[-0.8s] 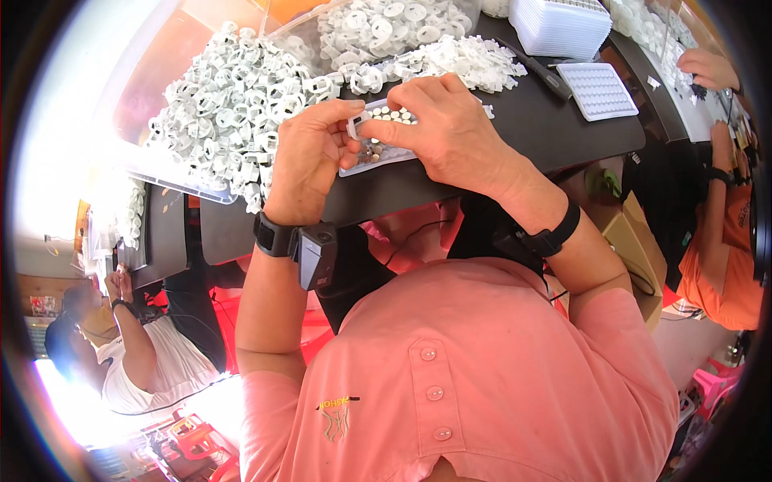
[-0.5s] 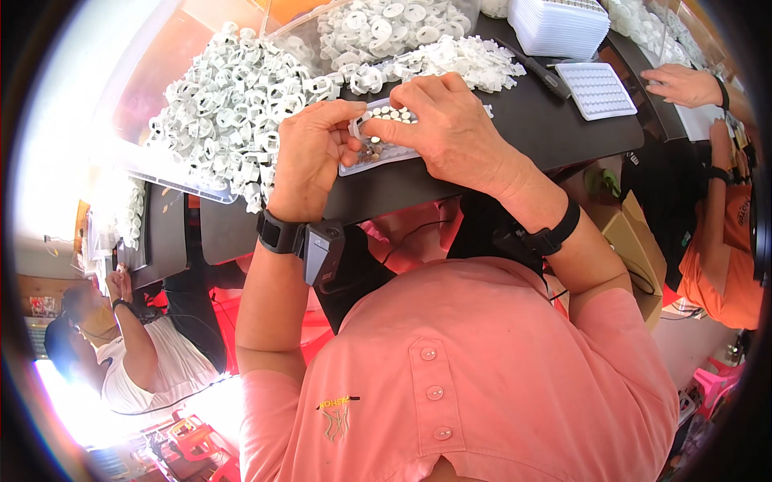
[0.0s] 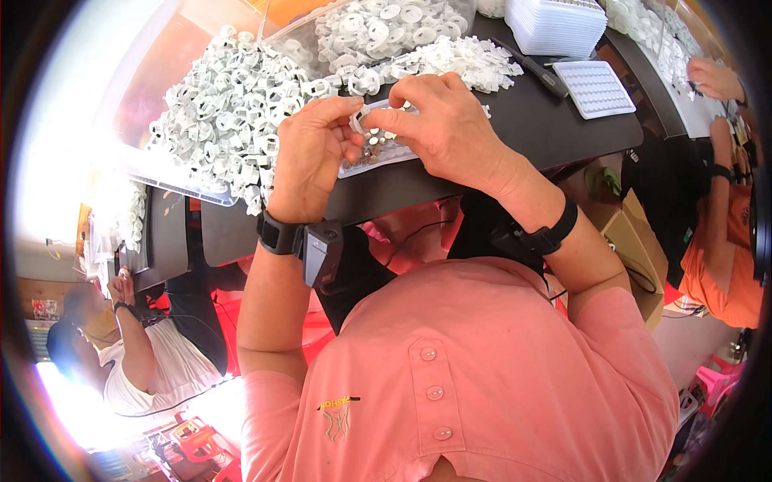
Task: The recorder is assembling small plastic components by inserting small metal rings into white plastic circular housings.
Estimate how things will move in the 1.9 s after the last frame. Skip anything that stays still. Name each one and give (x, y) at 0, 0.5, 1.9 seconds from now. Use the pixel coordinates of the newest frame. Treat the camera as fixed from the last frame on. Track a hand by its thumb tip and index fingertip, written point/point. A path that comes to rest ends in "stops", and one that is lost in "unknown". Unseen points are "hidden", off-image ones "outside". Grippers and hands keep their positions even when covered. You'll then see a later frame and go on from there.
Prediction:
white plastic circular housing: (358, 120) (363, 116) (356, 101)
left hand: (350, 103)/(353, 108) (344, 99)/(350, 103) (344, 110)/(344, 95)
right hand: (408, 128)/(378, 125) (393, 126)/(381, 109) (377, 141)/(366, 113)

